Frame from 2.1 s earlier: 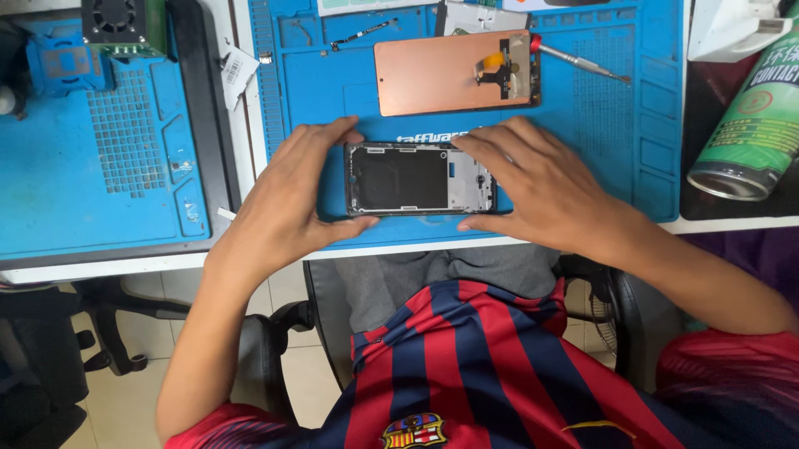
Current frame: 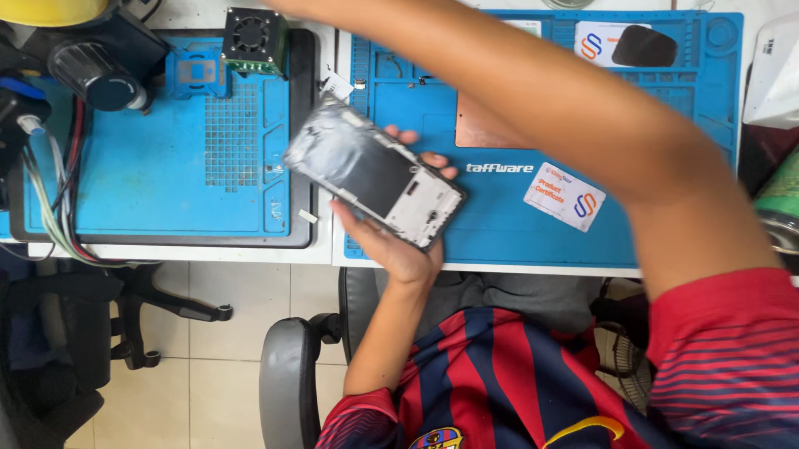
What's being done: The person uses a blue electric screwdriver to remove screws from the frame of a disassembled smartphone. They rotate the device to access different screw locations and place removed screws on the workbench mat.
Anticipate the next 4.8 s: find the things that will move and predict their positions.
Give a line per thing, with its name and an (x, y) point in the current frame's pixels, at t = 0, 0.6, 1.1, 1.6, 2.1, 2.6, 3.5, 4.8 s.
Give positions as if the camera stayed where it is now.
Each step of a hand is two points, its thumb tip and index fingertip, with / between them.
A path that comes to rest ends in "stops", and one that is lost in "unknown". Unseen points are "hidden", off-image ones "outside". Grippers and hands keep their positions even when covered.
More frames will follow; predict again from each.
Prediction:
black and silver smartphone frame: (373, 172) (498, 185) (513, 185) (489, 195) (490, 198) (507, 193) (466, 157) (386, 173)
blue electric screwdriver: hidden (547, 83) (518, 100) (487, 125) (489, 127) (515, 116) (693, 199) (570, 261)
green contact cleaner spray can: (782, 206) (782, 206) outside hidden hidden hidden hidden hidden
left hand: (324, 199)/(388, 127) (463, 233)/(545, 193) (493, 222)/(561, 173) (459, 228)/(501, 201) (467, 227)/(511, 191) (479, 210)/(542, 191) (407, 171)/(520, 140) (344, 247)/(427, 124)
right hand: (309, 29)/(348, 10) (569, 90)/(566, 59) outside outside outside unknown

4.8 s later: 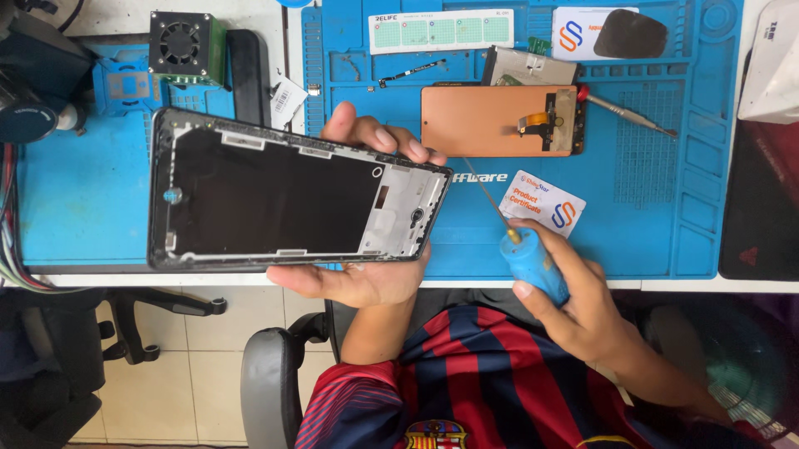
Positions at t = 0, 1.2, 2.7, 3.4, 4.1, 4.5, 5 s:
black and silver smartphone frame: (306, 196) (317, 153) (358, 133) (385, 137) (360, 138) (351, 146) (346, 141)
blue electric screwdriver: (536, 267) (547, 270) (546, 261) (563, 245) (543, 267) stops
left hand: (262, 283)/(352, 133) (265, 228)/(341, 107) (295, 166)/(398, 98) (311, 152)/(420, 102) (298, 187)/(391, 110) (291, 195)/(377, 116) (285, 184)/(373, 110)
right hand: (519, 286)/(519, 227) (528, 288)/(531, 225) (526, 277)/(532, 216) (537, 261)/(553, 201) (522, 279)/(534, 220) stops

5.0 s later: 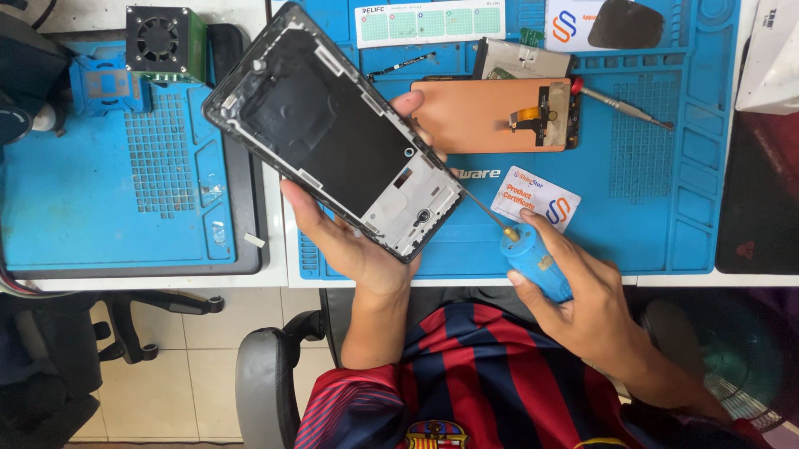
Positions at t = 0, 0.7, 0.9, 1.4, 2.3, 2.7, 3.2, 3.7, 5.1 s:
black and silver smartphone frame: (337, 137) (340, 140) (346, 140) (360, 137) (342, 144) (361, 145) (362, 146) (365, 147) (375, 139)
left hand: (274, 183)/(365, 104) (278, 191)/(367, 105) (283, 189)/(370, 105) (297, 178)/(383, 103) (344, 194)/(388, 116) (453, 169)/(403, 94) (454, 173)/(401, 97) (458, 174)/(393, 92) (462, 178)/(448, 147)
right hand: (516, 271)/(533, 210) (516, 273)/(530, 214) (515, 271)/(530, 213) (510, 264)/(527, 206) (518, 269)/(536, 213) (515, 267)/(534, 211) (519, 267)/(541, 211) (521, 266)/(541, 214) (520, 250)/(545, 197)

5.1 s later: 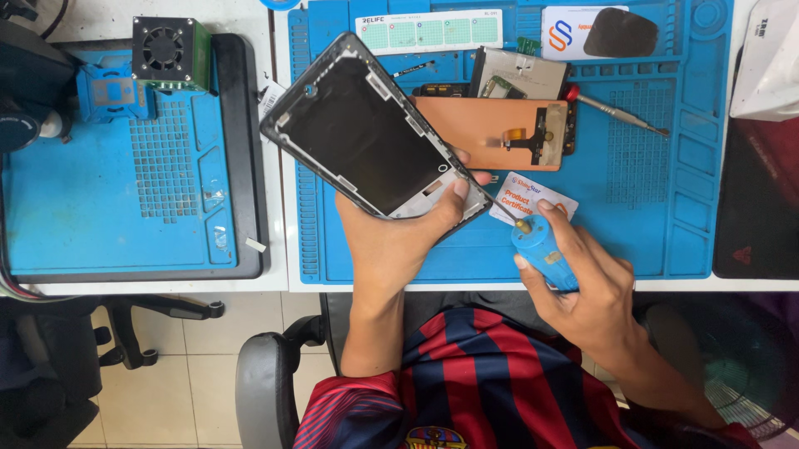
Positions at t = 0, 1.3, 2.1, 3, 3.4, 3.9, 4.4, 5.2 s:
black and silver smartphone frame: (377, 143) (386, 144) (378, 148) (377, 141) (370, 152) (375, 150) (395, 152) (406, 150)
blue electric screwdriver: (546, 253) (539, 249) (535, 249) (534, 241) (571, 240) (548, 250) (552, 249) (577, 243)
copper-backed phone display panel: (488, 133) (492, 160) (491, 166) stops
left hand: (463, 183)/(449, 151) (470, 183)/(455, 155) (464, 184)/(431, 129) (457, 190)/(443, 165) (451, 199)/(441, 167) (458, 191)/(439, 168) (475, 192)/(463, 171) (481, 190)/(474, 169)
right hand: (521, 254)/(545, 201) (517, 248)/(543, 195) (510, 253)/(538, 196) (516, 240)/(545, 185) (549, 237)/(582, 181) (527, 253)/(544, 201) (530, 250)/(551, 199) (548, 242)/(580, 188)

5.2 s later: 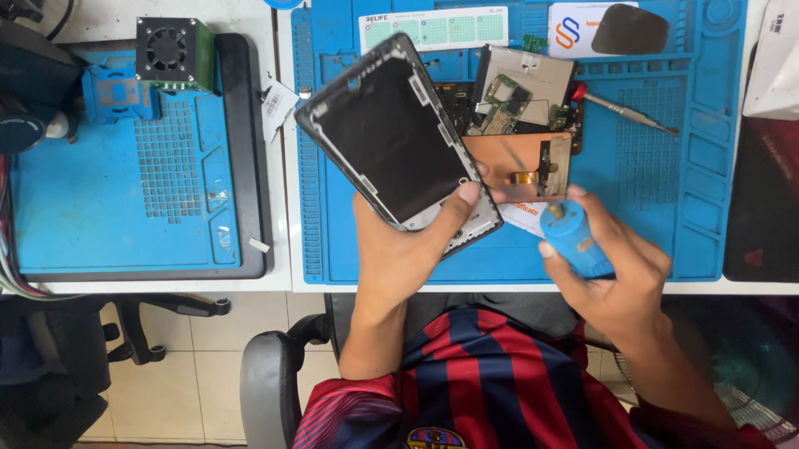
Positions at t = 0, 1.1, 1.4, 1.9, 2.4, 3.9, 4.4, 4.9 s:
black and silver smartphone frame: (399, 147) (371, 142) (375, 141) (397, 147) (413, 153) (415, 163) stops
blue electric screwdriver: (576, 239) (559, 260) (563, 256) (555, 252) (558, 248) (527, 264) stops
left hand: (476, 188)/(468, 166) (446, 172)/(441, 148) (456, 174)/(448, 155) (474, 181)/(471, 163) (458, 193)/(461, 166) (460, 164)/(464, 153) (468, 168)/(475, 159) (473, 171)/(469, 161)
right hand: (546, 239)/(577, 184) (535, 262)/(557, 210) (538, 256)/(561, 206) (529, 254)/(553, 201) (530, 248)/(562, 190) (504, 270)/(524, 215) (503, 271)/(529, 218) (504, 270)/(534, 216)

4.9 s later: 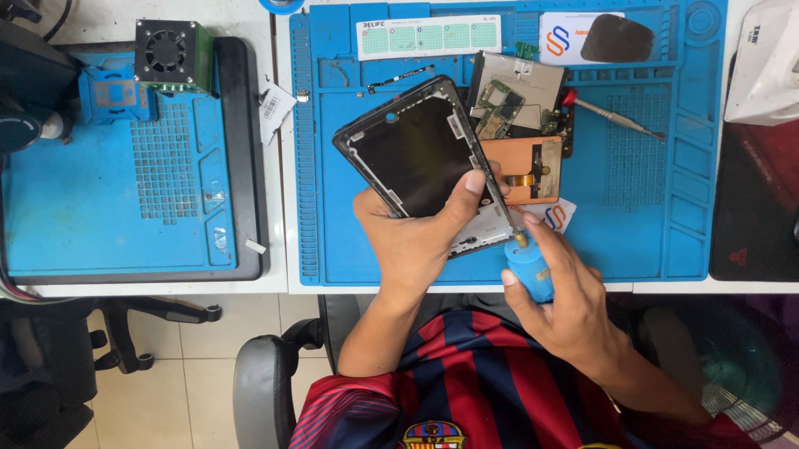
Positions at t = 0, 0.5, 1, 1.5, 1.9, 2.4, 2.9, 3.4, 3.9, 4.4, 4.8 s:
black and silver smartphone frame: (424, 171) (429, 169) (435, 169) (438, 170) (442, 172) (457, 179) (458, 180) (442, 188) (449, 188) (446, 183) (449, 182)
blue electric screwdriver: (531, 267) (535, 263) (540, 258) (545, 251) (549, 248) (556, 241) (554, 237) (579, 234) (556, 229) (537, 248) (540, 243)
left hand: (478, 174)/(475, 165) (478, 176)/(471, 171) (484, 175)/(480, 173) (485, 177)/(479, 175) (487, 181)/(482, 181) (501, 192)/(494, 189) (502, 193)/(496, 190) (484, 197)/(480, 197) (489, 196)/(484, 192) (488, 188)/(484, 184) (491, 185)/(487, 178)
right hand: (506, 272)/(535, 219) (512, 263)/(541, 211) (515, 255)/(546, 202) (521, 249)/(547, 193) (524, 245)/(550, 190) (532, 237)/(561, 184) (531, 231)/(561, 179) (557, 229)/(596, 176) (530, 226)/(560, 170) (513, 245)/(542, 193) (515, 239)/(547, 183)

